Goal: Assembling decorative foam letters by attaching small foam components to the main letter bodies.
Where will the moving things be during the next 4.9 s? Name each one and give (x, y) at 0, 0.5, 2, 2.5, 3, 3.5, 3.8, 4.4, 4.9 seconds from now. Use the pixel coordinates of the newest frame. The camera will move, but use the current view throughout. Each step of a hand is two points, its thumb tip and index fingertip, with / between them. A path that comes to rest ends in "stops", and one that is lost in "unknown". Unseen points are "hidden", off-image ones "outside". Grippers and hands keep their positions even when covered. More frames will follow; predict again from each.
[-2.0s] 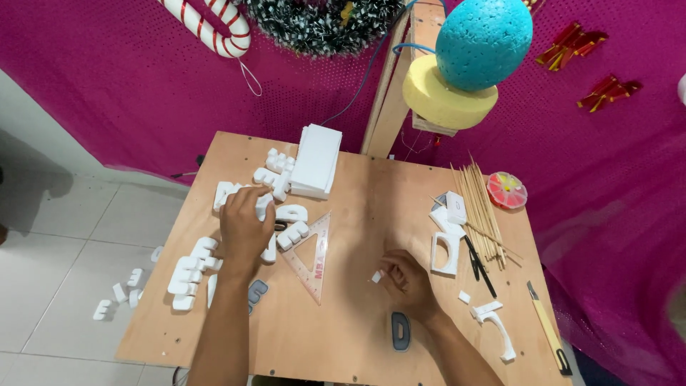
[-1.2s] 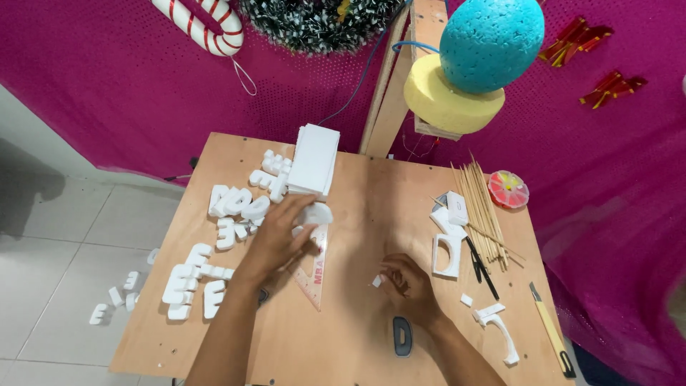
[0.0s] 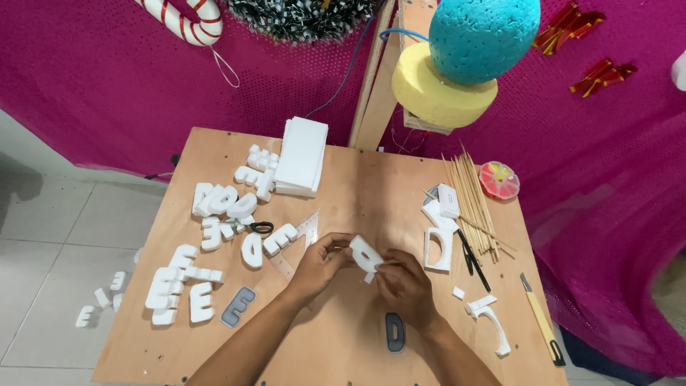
white foam letter D: (366, 254) (372, 256) (382, 223) (384, 216) (381, 211) (377, 209) stops
left hand: (353, 250)/(359, 240) (363, 270)/(363, 238) (352, 245)/(349, 235) (349, 241)/(354, 235) (352, 244)/(355, 242) stops
right hand: (378, 272)/(378, 266) (386, 265)/(387, 244) (391, 232)/(388, 218) (378, 227)/(385, 214) (371, 225)/(384, 209) stops

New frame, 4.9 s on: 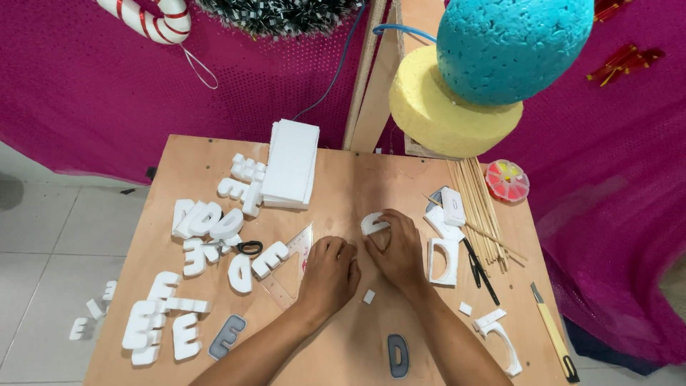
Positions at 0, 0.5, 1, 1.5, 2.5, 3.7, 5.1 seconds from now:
left hand: (350, 264)/(352, 257) (350, 263)/(352, 257) (351, 264)/(352, 257) (351, 263)/(352, 257) (351, 263)/(352, 257) (351, 264)/(354, 255) (354, 263)/(362, 246)

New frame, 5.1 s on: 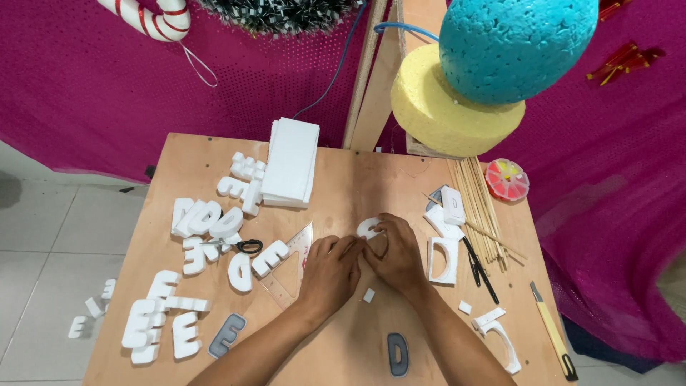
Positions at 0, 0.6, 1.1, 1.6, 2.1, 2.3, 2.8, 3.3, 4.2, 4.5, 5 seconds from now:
white foam letter D: (369, 227) (368, 228) (368, 228) (368, 228) (368, 230) (368, 229) (367, 230) (365, 231) (360, 236) (363, 248) (377, 264)
left hand: (354, 262)/(362, 245) (355, 261)/(360, 246) (354, 260)/(361, 245) (354, 260)/(361, 246) (355, 261)/(361, 246) (354, 261)/(361, 247) (355, 260)/(361, 247) (354, 261)/(360, 247) (349, 264)/(354, 259) (340, 265)/(342, 255) (372, 283)/(365, 273)
right hand: (361, 241)/(376, 232) (362, 242)/(376, 233) (361, 242)/(378, 230) (360, 243)/(378, 230) (361, 244)/(377, 230) (361, 245)/(377, 230) (360, 246)/(376, 232) (359, 245)/(375, 233) (356, 254)/(370, 238) (357, 265)/(369, 244) (370, 280)/(391, 260)

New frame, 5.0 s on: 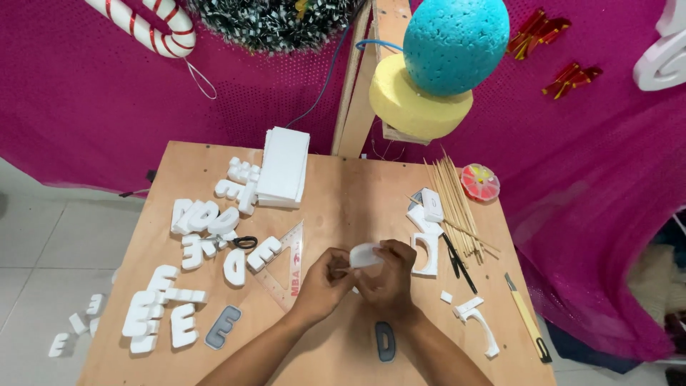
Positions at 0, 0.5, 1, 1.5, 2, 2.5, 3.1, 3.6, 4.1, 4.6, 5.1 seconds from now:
white foam letter D: (364, 255) (353, 262) (355, 271) (348, 261) (342, 255) (252, 207) (226, 218) stops
gray letter D template: (385, 341) (385, 341) (385, 341) (385, 341) (385, 341) (385, 341) (385, 341) (385, 341) (385, 341) (385, 341) (394, 360)
white foam offcut with D-shaped hole: (426, 254) (426, 254) (426, 254) (426, 254) (426, 254) (426, 254) (423, 249) (420, 244) (452, 284) stops
thin white foam sliver: hidden hidden hidden (394, 250) (395, 276) (427, 299) stops
left hand: (360, 269)/(353, 262) (348, 266)/(346, 250) (353, 270)/(353, 255) (341, 255)/(340, 241) (335, 249)/(330, 232) (245, 207)/(237, 190) (319, 257)/(330, 249) (335, 270)/(344, 266) (322, 258)/(338, 255) (316, 255)/(328, 253) (320, 261)/(329, 260)
right hand: (359, 268)/(377, 249) (370, 269)/(372, 247) (363, 268)/(363, 254) (393, 261)/(391, 246) (396, 274)/(396, 275) (352, 276)/(354, 279) (403, 245)/(405, 238) (410, 253)/(432, 231) (372, 288)/(363, 272) (408, 315)/(415, 292) (389, 375)/(385, 350)

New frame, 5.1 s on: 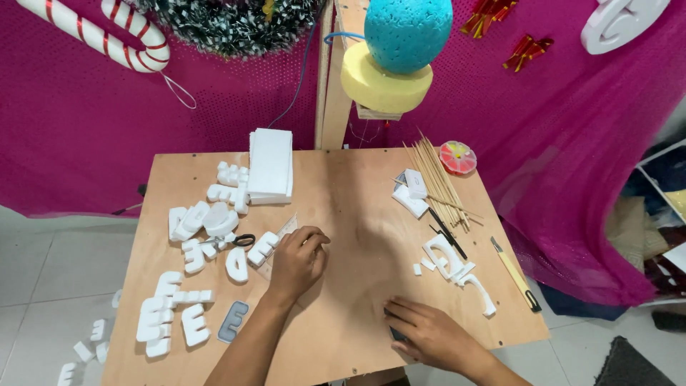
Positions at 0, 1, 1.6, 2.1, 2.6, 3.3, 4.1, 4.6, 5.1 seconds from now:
gray letter D template: (397, 330) (429, 188) stops
white foam block with traced D: (415, 183) (415, 183) (400, 178) (352, 189) (344, 185) (342, 183) (341, 187) stops
left hand: (316, 246)/(325, 244) (329, 255)/(337, 256) (326, 251)/(333, 250) (316, 228)/(324, 218) (322, 191)/(329, 174) stops
right hand: (393, 343)/(387, 321) (438, 176)/(445, 162) (397, 193)/(411, 178) (361, 190)/(363, 183) (354, 190)/(356, 180) (350, 188)/(346, 172) (348, 195)/(343, 180) stops

